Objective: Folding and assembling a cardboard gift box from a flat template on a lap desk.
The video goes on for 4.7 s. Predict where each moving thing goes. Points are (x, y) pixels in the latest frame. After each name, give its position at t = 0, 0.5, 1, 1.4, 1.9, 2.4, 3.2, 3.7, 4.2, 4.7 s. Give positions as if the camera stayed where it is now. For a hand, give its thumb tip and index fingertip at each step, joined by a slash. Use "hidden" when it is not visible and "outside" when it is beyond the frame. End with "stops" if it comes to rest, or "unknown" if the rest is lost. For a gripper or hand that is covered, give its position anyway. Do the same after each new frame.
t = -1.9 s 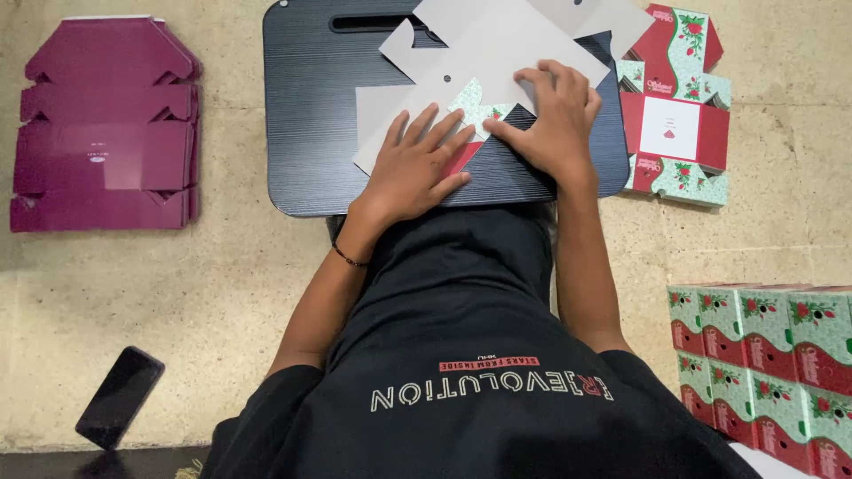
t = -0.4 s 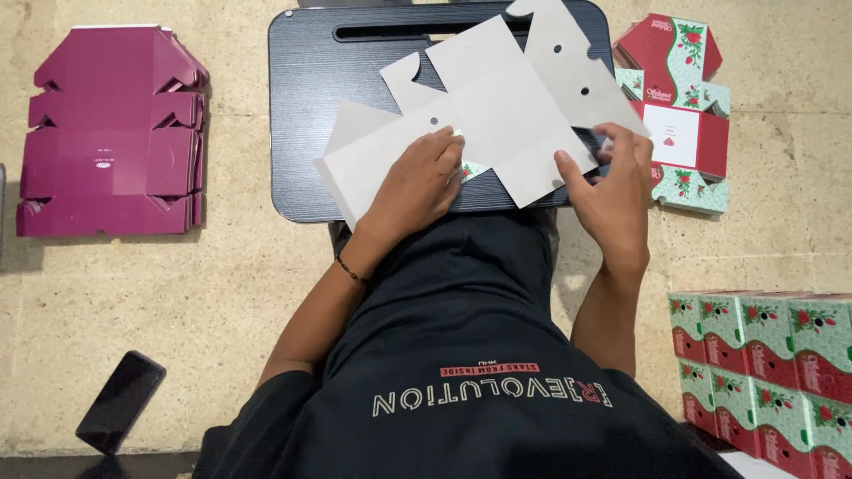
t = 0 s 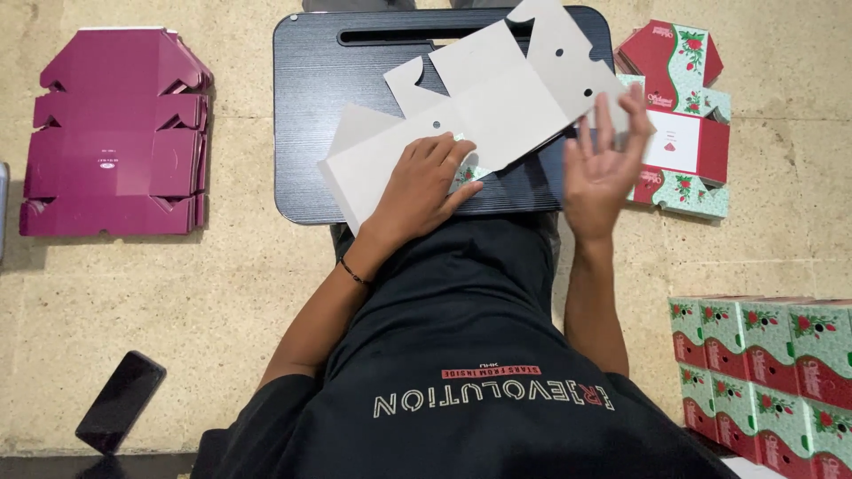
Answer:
left hand: (481, 184)/(473, 150) (484, 200)/(490, 155) stops
right hand: (572, 143)/(616, 99) (510, 148)/(519, 123) (500, 148)/(540, 107) (557, 123)/(564, 93) (562, 121)/(559, 92) (564, 121)/(563, 93) (497, 157)/(543, 91) (510, 146)/(546, 86) (526, 133)/(552, 83) (521, 134)/(552, 83)

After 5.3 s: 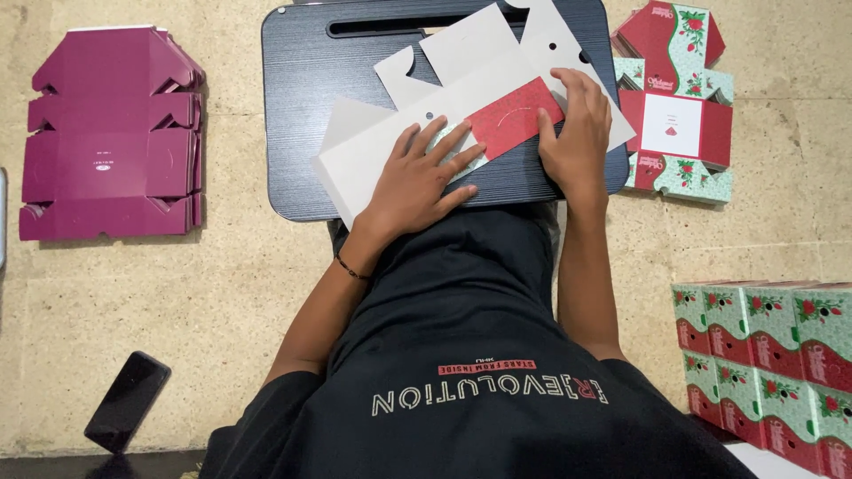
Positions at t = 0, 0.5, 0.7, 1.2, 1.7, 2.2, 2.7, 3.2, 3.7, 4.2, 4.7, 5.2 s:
red and mint floral gift box template with grey inside: (465, 108) (438, 118) (418, 135) (399, 146) (389, 151) stops
left hand: (474, 188)/(482, 144) (425, 191)/(446, 172) (400, 204)/(422, 192) (480, 201)/(498, 167) (472, 195)/(475, 154) stops
right hand: (545, 110)/(553, 74) (576, 152)/(614, 112) (570, 193)/(579, 141) (555, 130)/(557, 130) (525, 150)/(556, 108) (512, 158)/(556, 101) (504, 163)/(540, 98) (517, 153)/(539, 108) (504, 159)/(528, 109) (496, 163)/(521, 115) (499, 165)/(525, 122) (535, 149)/(563, 107)

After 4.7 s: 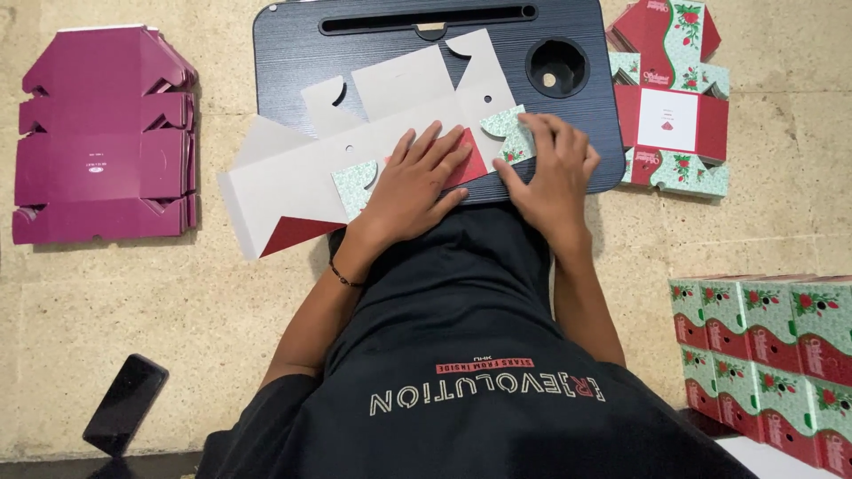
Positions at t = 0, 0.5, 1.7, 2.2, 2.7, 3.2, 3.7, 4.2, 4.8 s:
red and mint floral gift box template with grey inside: (382, 145) (381, 145) (381, 135) (378, 109) (373, 95) (414, 74) stops
left hand: (467, 192)/(469, 151) (466, 192)/(469, 152) (448, 158)/(445, 151) (465, 168)/(450, 127) (454, 164)/(439, 169) (472, 186)/(468, 140) (474, 191)/(475, 156) (448, 168)/(467, 120) (438, 184)/(462, 180)
right hand: (494, 163)/(520, 119) (531, 146)/(558, 103) (535, 118)/(545, 97) (495, 171)/(490, 176) (490, 140)/(524, 114) (512, 153)/(508, 147) (466, 202)/(465, 186) (485, 171)/(489, 161) (492, 154)/(484, 144)

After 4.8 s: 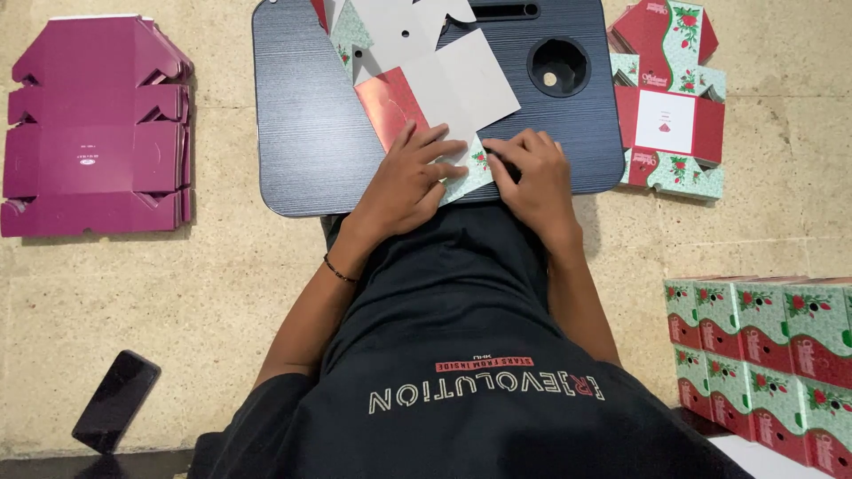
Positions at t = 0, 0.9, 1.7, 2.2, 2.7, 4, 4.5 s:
left hand: (437, 182)/(461, 179) (464, 187)/(455, 174) stops
right hand: (492, 153)/(484, 143) (475, 161)/(476, 149) (482, 185)/(482, 175) (472, 168)/(474, 158) (463, 169)/(469, 142) (463, 185)/(481, 150) (464, 186)/(476, 152)

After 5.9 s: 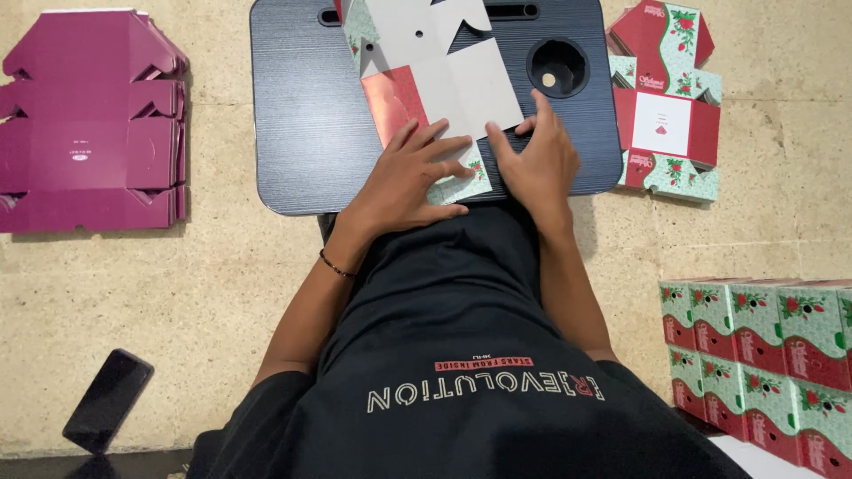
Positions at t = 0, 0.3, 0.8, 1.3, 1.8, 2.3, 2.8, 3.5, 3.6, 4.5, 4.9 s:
red and mint floral gift box template with grey inside: (425, 69) (454, 71) (489, 95) (478, 90) stops
left hand: (467, 211)/(462, 179) (450, 202)/(458, 179) (407, 149)/(426, 144) (439, 162)/(442, 147) stops
right hand: (491, 126)/(532, 96) (517, 104)/(539, 125) (434, 178)/(455, 188) (447, 160)/(469, 114) (453, 155)/(468, 125) (443, 169)/(464, 110) (448, 168)/(472, 104) (503, 105)/(510, 81) (486, 115)/(502, 83) (477, 124)/(498, 90) (500, 106)/(511, 81)

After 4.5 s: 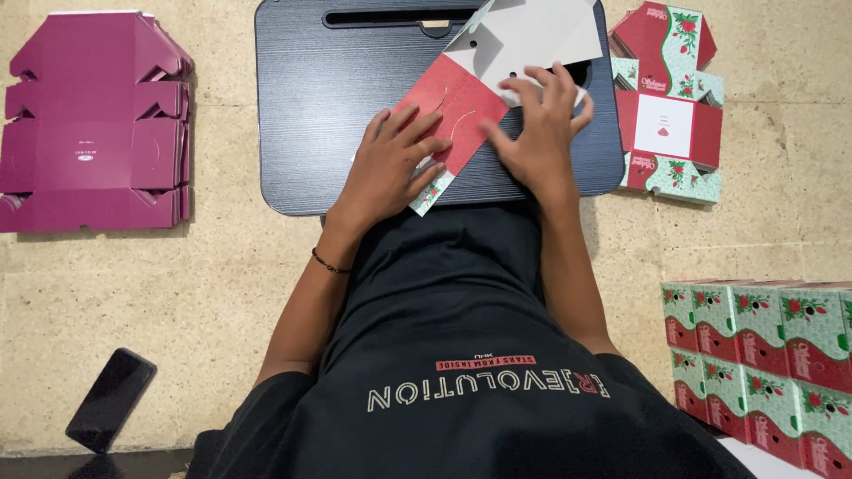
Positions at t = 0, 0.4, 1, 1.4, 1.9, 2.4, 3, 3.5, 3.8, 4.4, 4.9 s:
red and mint floral gift box template with grey inside: (481, 89) (479, 88) (481, 89) (478, 91) (438, 125) stops
left hand: (444, 167)/(445, 146) (444, 165)/(445, 146) (444, 168)/(445, 145) (440, 166)/(444, 148) (393, 173)/(377, 195) (422, 178)/(417, 127) (434, 167)/(457, 141) (430, 147)/(425, 115) (439, 160)/(455, 131) (447, 163)/(462, 133) (454, 170)/(463, 133)
right hand: (479, 125)/(500, 91) (502, 107)/(513, 83) (446, 171)/(472, 107) (514, 98)/(548, 80) (506, 135)/(516, 92) (475, 136)/(477, 137) (479, 132)/(486, 124) (466, 144)/(483, 125) (498, 119)/(494, 103) (478, 132)/(493, 85) (486, 129)/(490, 86)

